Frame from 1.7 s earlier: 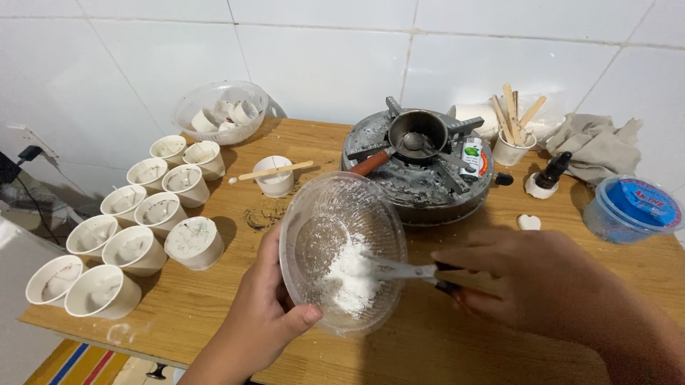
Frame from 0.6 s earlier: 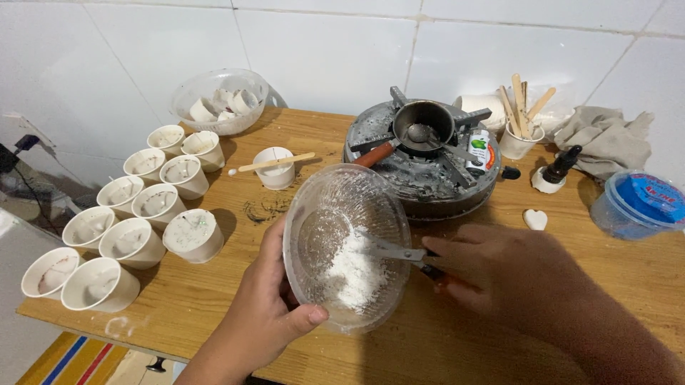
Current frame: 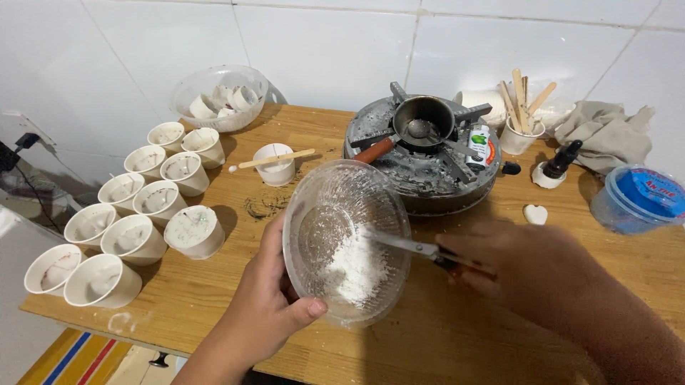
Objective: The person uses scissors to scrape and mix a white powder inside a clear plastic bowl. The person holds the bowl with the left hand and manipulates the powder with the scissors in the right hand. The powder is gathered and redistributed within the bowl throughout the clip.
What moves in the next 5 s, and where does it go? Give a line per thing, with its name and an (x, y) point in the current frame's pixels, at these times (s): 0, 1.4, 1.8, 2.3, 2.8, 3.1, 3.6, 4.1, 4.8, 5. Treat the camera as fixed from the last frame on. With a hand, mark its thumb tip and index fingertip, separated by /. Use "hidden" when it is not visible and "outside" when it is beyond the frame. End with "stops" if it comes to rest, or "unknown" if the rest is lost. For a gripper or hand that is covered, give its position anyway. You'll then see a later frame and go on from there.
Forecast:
scissors with black and orange handles: (432, 252) (417, 308) (417, 315) (430, 291) (423, 272) (427, 268) (433, 273) (420, 273) (413, 274) (422, 267)
right hand: (461, 272)/(442, 239) (450, 336)/(426, 316) (440, 348)/(422, 322) (453, 323)/(451, 311) (459, 299)/(433, 254) (466, 285)/(436, 257) (471, 302)/(446, 261) (458, 292)/(444, 287) (447, 295)/(417, 271) (455, 296)/(432, 253)

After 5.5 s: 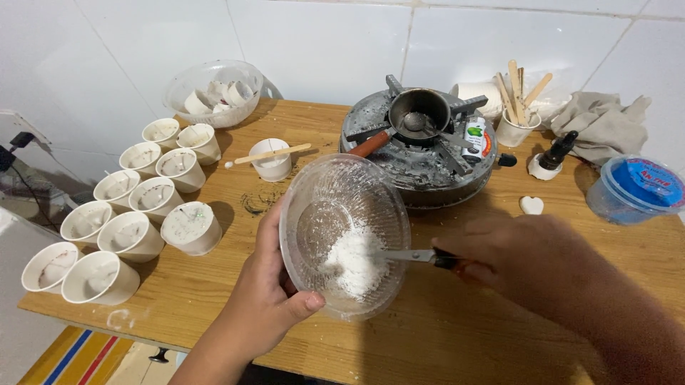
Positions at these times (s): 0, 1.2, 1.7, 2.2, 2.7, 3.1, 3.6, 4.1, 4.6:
scissors with black and orange handles: (430, 257) (426, 277) (434, 256) (431, 258) (421, 259) (427, 258) (426, 260) (435, 257) (420, 268)
right hand: (467, 269)/(443, 251) (461, 294)/(427, 269) (469, 269)/(442, 243) (470, 280)/(439, 244) (460, 273)/(430, 248) (468, 276)/(435, 250) (461, 273)/(436, 252) (469, 274)/(443, 243) (456, 289)/(428, 260)

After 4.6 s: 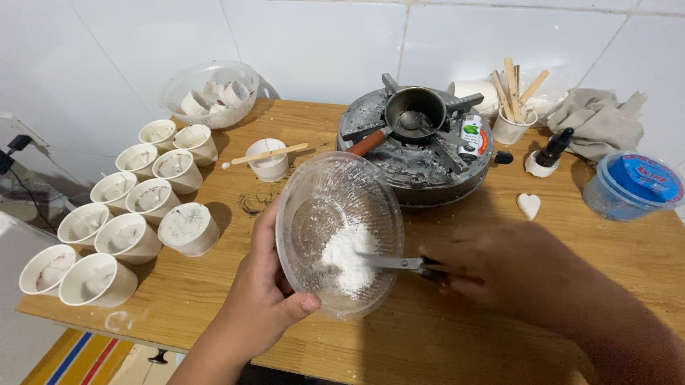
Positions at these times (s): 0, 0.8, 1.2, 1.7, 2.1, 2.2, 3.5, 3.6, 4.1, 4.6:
scissors with black and orange handles: (418, 265) (411, 261) (409, 287) (420, 255) (432, 257) (437, 255) (424, 276) (414, 273) (424, 254) (423, 253)
right hand: (455, 286)/(427, 257) (451, 280)/(418, 258) (453, 297)/(410, 274) (456, 270)/(431, 245) (471, 272)/(442, 245) (477, 276)/(445, 240) (460, 299)/(430, 263) (449, 293)/(415, 263) (460, 272)/(435, 243) (454, 279)/(431, 240)

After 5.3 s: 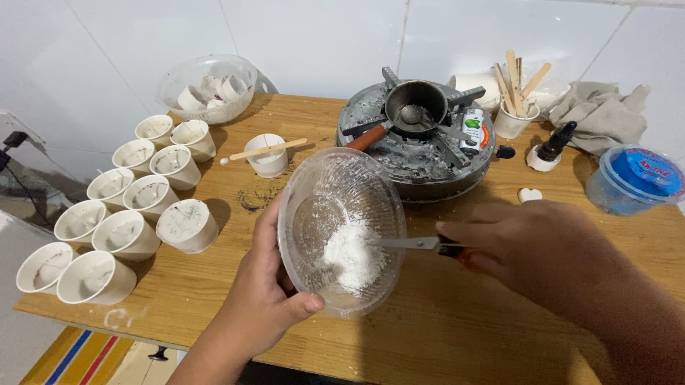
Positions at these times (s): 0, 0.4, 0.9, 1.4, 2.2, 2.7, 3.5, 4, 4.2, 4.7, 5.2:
scissors with black and orange handles: (435, 244) (439, 250) (422, 236) (426, 256) (423, 281) (417, 305) (420, 289) (421, 305) (419, 309) (408, 291) (412, 296)
right hand: (473, 259)/(445, 230) (474, 267)/(447, 236) (447, 258)/(428, 225) (456, 286)/(431, 246) (469, 298)/(449, 291) (447, 331)/(441, 328) (447, 318)/(444, 304) (447, 337)/(437, 327) (444, 332)/(417, 317) (425, 321)/(408, 295) (428, 323)/(452, 314)

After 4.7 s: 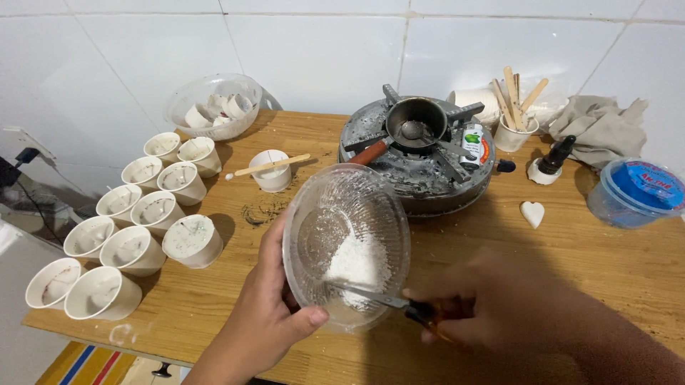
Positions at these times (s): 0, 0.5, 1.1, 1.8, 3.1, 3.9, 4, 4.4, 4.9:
scissors with black and orange handles: (407, 305) (411, 309) (428, 324) (410, 309) (417, 311) (419, 322) (409, 317) (400, 318) (391, 304)
right hand: (424, 335)/(406, 309) (427, 337)/(451, 328) (452, 349)/(465, 349) (425, 339)/(425, 334) (446, 338)/(452, 336) (447, 353)/(439, 346) (435, 336)/(414, 343) (422, 351)/(396, 340) (414, 320)/(379, 309)

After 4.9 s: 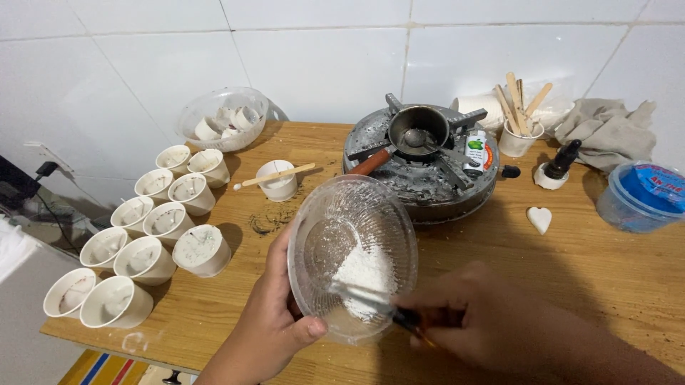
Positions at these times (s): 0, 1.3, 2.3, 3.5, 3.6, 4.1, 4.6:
scissors with black and orange handles: (394, 312) (389, 320) (414, 250) (404, 254) (395, 258) (392, 263) (388, 295)
left hand: (321, 321)/(302, 211) (318, 316)/(295, 211) (315, 310)/(302, 212) (320, 304)/(299, 212) (320, 301)/(298, 211) (316, 302)/(299, 212) (313, 303)/(297, 215)
right hand: (418, 328)/(382, 317) (420, 340)/(397, 341) (428, 270)/(416, 264) (410, 274)/(400, 263) (411, 280)/(398, 255) (404, 285)/(394, 261) (412, 318)/(394, 314)

